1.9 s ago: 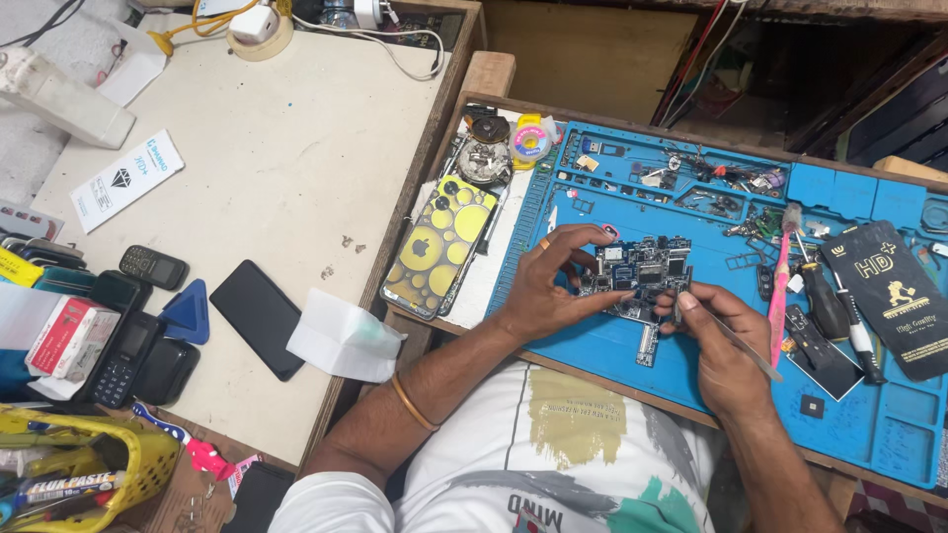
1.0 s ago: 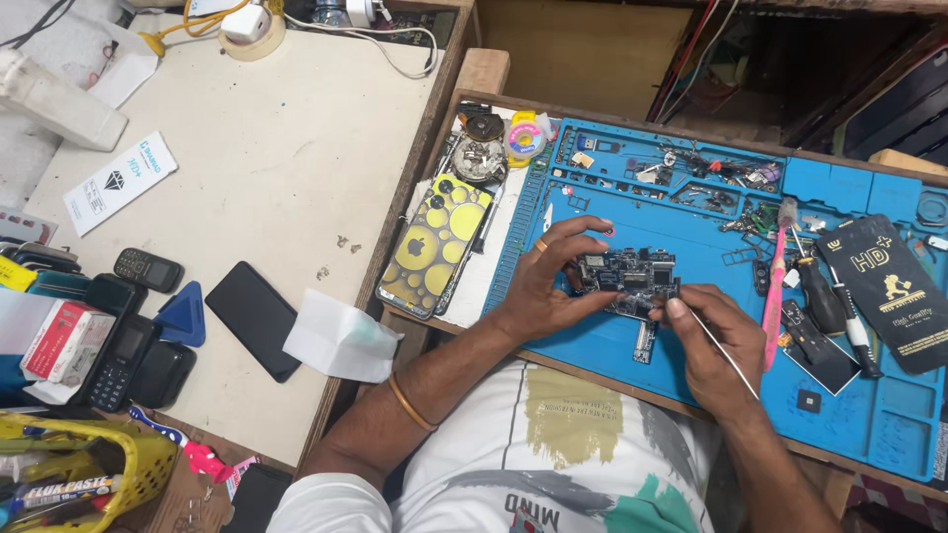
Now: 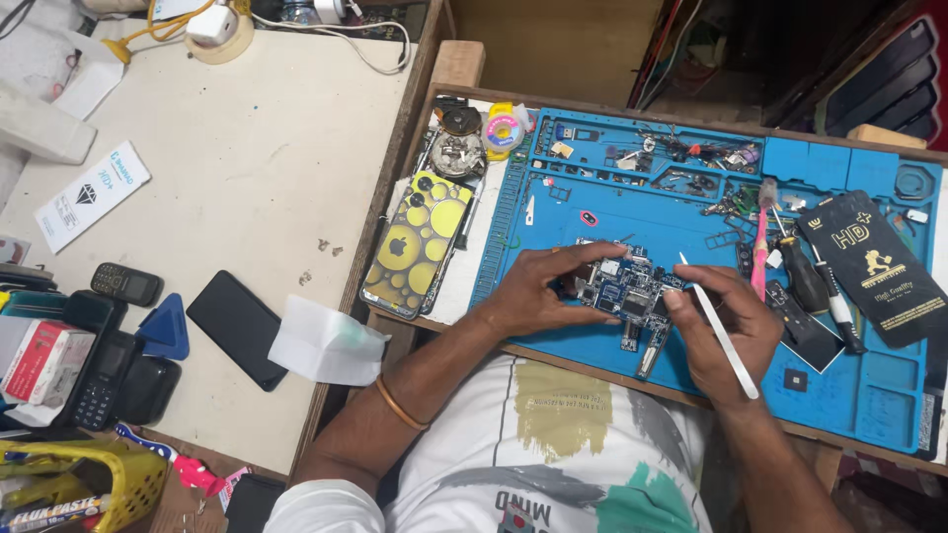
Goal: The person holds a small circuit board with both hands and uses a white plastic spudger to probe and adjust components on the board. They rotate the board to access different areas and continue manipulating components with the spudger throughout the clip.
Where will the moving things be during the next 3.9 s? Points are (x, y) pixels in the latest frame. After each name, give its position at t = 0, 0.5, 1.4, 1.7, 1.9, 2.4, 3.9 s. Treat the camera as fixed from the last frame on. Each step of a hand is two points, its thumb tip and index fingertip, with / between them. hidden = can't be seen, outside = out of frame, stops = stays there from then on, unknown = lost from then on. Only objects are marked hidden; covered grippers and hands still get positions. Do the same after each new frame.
blue circuit board with dark chips: (628, 287) (628, 290) (629, 289) (625, 272) (624, 277) (623, 277) (609, 251)
left hand: (610, 325)/(622, 250) (609, 326)/(619, 249) (609, 331)/(610, 256) (610, 314)/(597, 238) (613, 318)/(598, 245) (611, 319)/(600, 245) (605, 289)/(577, 216)
right hand: (670, 295)/(680, 270) (666, 294)/(678, 272) (671, 299)/(683, 267) (661, 297)/(656, 278) (659, 294)/(655, 276) (661, 295)/(658, 280) (654, 291)/(646, 283)

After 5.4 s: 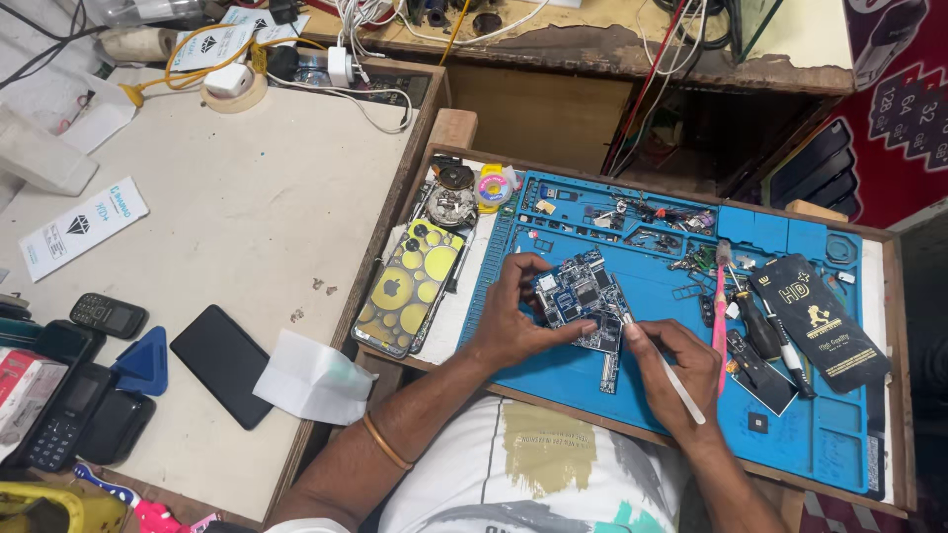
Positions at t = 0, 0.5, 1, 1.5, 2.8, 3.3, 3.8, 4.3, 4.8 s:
blue circuit board with dark chips: (579, 290) (586, 282) (591, 286) (593, 301) (603, 298) (599, 302) (592, 308) (592, 312) (585, 316)
thin white spudger tool: (671, 376) (677, 379) (676, 384) hidden (643, 363) stops
black-handled screwdriver: (757, 324) (757, 324) (757, 324) (757, 324) (766, 359) (763, 325) (776, 353) (772, 340) (770, 333)
left hand: (587, 330)/(547, 268) (585, 320)/(559, 252) (590, 321)/(569, 251) (590, 334)/(575, 265) (555, 308)/(567, 300) (557, 319)/(555, 293) (573, 345)/(561, 271) (575, 353)/(563, 276) (563, 349)/(555, 285)
right hand: (632, 329)/(632, 326) (632, 333)/(628, 336) (623, 353)/(635, 351) (663, 368)/(648, 323) (756, 352)/(759, 333) (786, 348)/(791, 333) (768, 352)/(773, 338) (756, 353)/(760, 339) (651, 366)/(656, 343)

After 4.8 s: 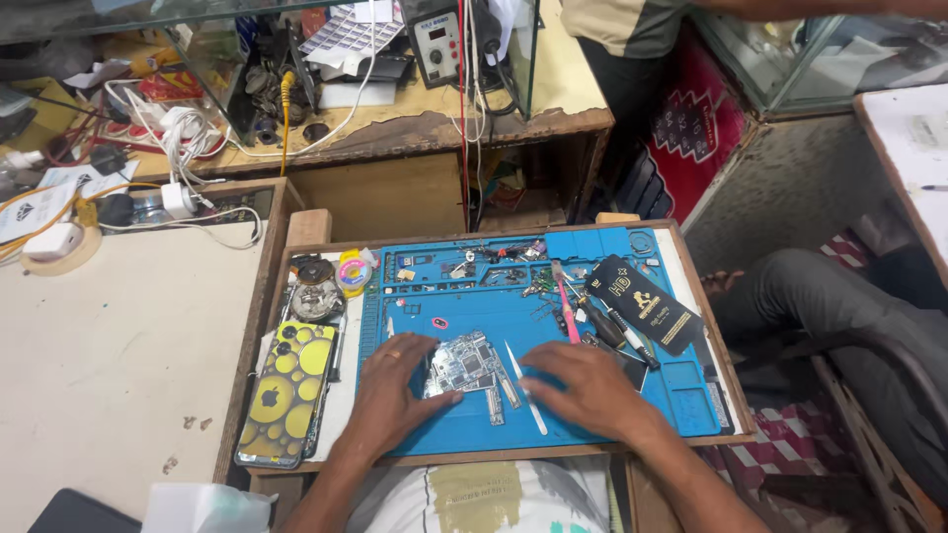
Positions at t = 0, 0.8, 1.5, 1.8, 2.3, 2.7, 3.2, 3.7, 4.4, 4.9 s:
blue circuit board with dark chips: (464, 363) (463, 355) (503, 320) stops
blue circuit board with silver slots: (477, 385) (477, 385) (419, 323) (439, 343) (464, 364) (470, 371) (468, 373) (468, 361) (467, 358) (460, 371)
left hand: (456, 400)/(433, 344) (448, 387)/(440, 330) (391, 335)/(380, 301) (412, 347)/(405, 313) (441, 366)/(440, 340) (455, 384)/(444, 332) (461, 386)/(450, 343) (448, 373)/(440, 334) (441, 367)/(433, 340) (451, 382)/(437, 338)
right hand: (526, 387)/(527, 365) (473, 389)/(472, 323) (511, 329)/(511, 294) (478, 368)/(486, 308) (467, 413)/(465, 329) (475, 409)/(468, 337) (471, 413)/(462, 338) (471, 405)/(472, 323) (472, 401)/(477, 320) (469, 412)/(466, 335)

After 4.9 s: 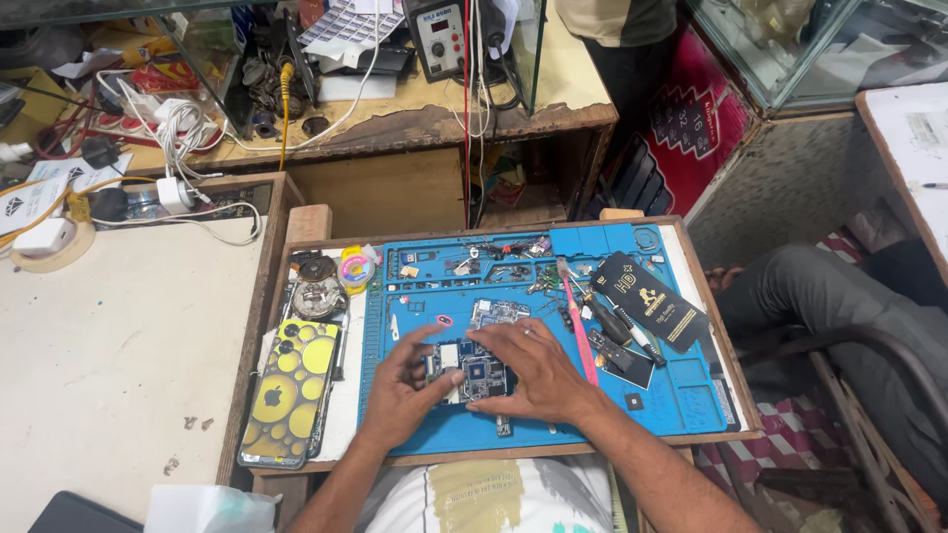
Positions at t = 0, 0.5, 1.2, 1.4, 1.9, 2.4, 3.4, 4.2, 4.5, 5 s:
blue circuit board with silver slots: (470, 370) (465, 367) (469, 358) (467, 357) (465, 367) (470, 365) (476, 368) (487, 358) stops
left hand: (455, 380)/(441, 335) (451, 373)/(434, 338) (458, 381)/(438, 324) (467, 395)/(442, 319) (466, 407)/(444, 336) (470, 408)/(442, 328) (475, 411)/(449, 336) stops
right hand: (474, 410)/(471, 333) (472, 408)/(473, 332) (474, 398)/(478, 321) (478, 395)/(478, 317) (480, 405)/(475, 325) (485, 404)/(482, 325) (501, 350)/(495, 332) (515, 342)/(509, 321) (512, 342)/(507, 321) (506, 348)/(500, 320)

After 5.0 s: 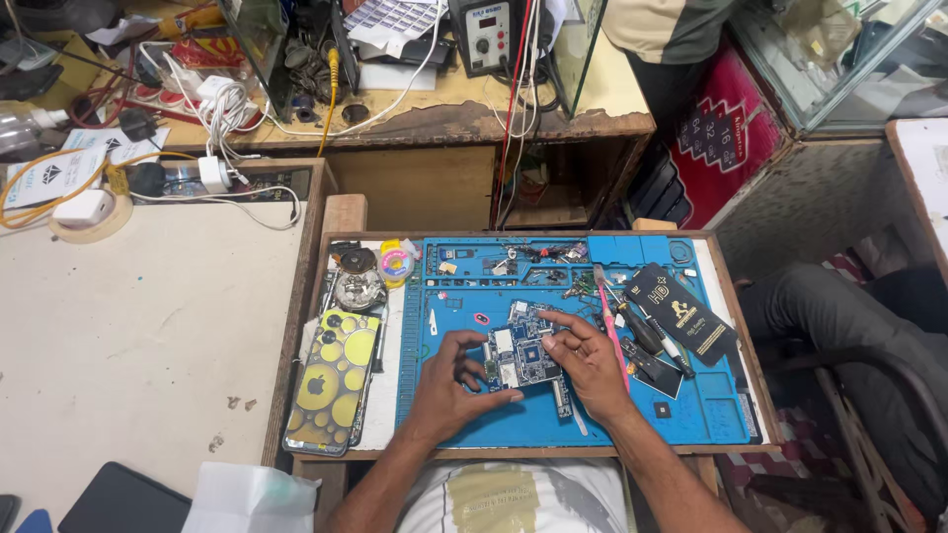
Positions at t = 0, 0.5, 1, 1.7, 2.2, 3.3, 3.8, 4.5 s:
left hand: (519, 399)/(484, 340) (519, 404)/(494, 333) (522, 417)/(501, 328) (520, 404)/(497, 329) stops

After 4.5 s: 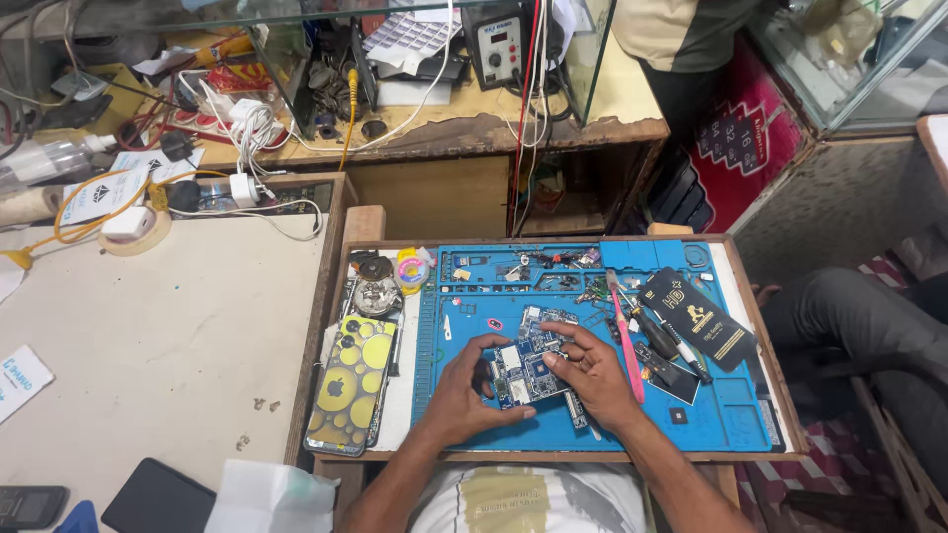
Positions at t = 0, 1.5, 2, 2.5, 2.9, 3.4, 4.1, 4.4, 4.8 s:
left hand: (530, 416)/(506, 342) (532, 439)/(522, 351) (535, 437)/(521, 351) (532, 428)/(517, 353) (532, 421)/(514, 348) (530, 417)/(511, 343) (528, 410)/(504, 340) (530, 410)/(509, 337) (523, 397)/(493, 331)
right hand: (548, 361)/(540, 327) (543, 367)/(535, 350) (543, 369)/(536, 350) (543, 369)/(533, 347) (544, 367)/(533, 341) (543, 369)/(533, 334) (545, 367)/(536, 328) stops

